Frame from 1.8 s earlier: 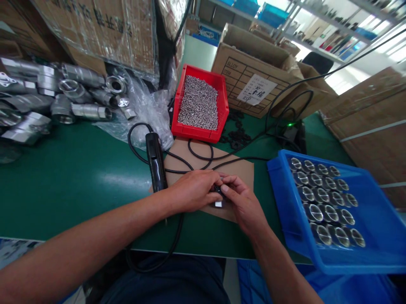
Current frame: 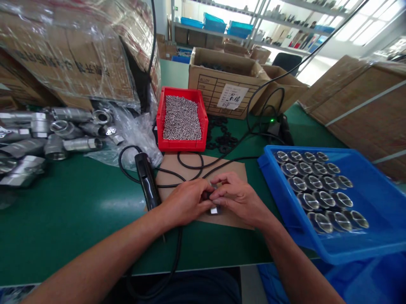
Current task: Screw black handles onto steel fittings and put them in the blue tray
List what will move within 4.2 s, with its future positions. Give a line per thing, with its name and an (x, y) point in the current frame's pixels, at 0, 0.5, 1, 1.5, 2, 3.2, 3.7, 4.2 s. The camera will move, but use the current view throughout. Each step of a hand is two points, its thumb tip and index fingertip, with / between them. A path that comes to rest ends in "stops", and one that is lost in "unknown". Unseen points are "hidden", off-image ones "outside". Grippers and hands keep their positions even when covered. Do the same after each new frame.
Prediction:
black electric screwdriver: (147, 182) (147, 182) (147, 182) (147, 193) (151, 147) hidden hidden (196, 168)
steel fitting with black handle: (213, 201) (218, 205) (223, 210) (228, 201) (226, 202) (221, 197) stops

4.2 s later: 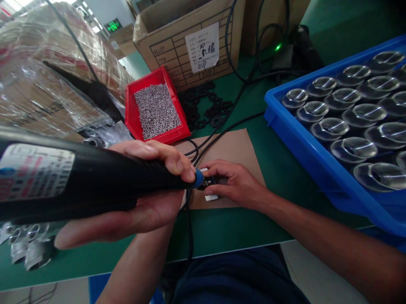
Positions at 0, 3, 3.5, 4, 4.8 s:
black electric screwdriver: (89, 179) hidden (149, 187) (144, 182) (144, 182)
steel fitting with black handle: (209, 184) outside outside stops
right hand: (203, 193)/(199, 179) outside unknown

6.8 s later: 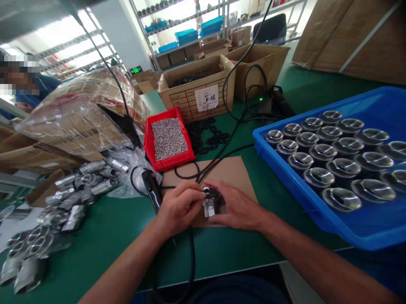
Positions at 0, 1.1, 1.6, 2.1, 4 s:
steel fitting: (209, 203) (202, 204) (201, 205) (201, 207) (196, 208)
black handle: (209, 193) (200, 202) (200, 203) (199, 205) (196, 206)
left hand: (200, 200)/(204, 198) (200, 211)/(201, 197) (201, 211)/(201, 199) (201, 212)/(200, 201) (200, 222)/(201, 205)
right hand: (211, 219)/(203, 183) (202, 223)/(197, 186) (202, 225)/(196, 185) (203, 224)/(197, 186) (196, 179)/(200, 176)

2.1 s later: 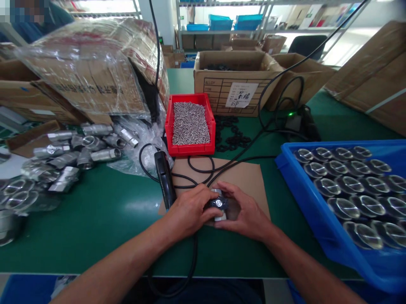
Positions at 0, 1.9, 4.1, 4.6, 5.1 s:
left hand: (219, 212)/(219, 199) (221, 222)/(221, 205) unknown
right hand: (217, 224)/(218, 183) (224, 177)/(223, 174) (188, 121)/(189, 124) (204, 142)/(203, 142) (222, 196)/(219, 196)

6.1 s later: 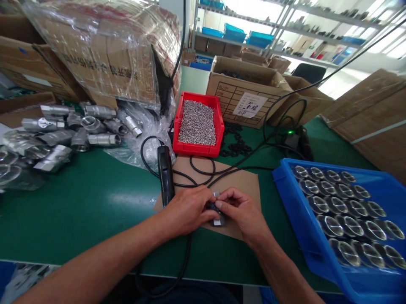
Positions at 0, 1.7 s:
right hand: (215, 202)/(219, 201) (212, 151)/(210, 151)

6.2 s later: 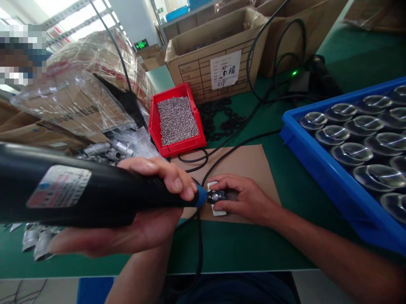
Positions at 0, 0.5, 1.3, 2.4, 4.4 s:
black electric screwdriver: (95, 190) (114, 191) (97, 189) (137, 177) hidden
steel fitting: (217, 198) (219, 199) (219, 200) (219, 198) (219, 216)
black handle: (217, 197) (218, 196) (218, 197) (220, 196) (218, 229)
right hand: (214, 208)/(211, 192) (214, 208)/(210, 192) (215, 208)/(211, 192) (213, 208)/(210, 193) (215, 240)/(205, 211)

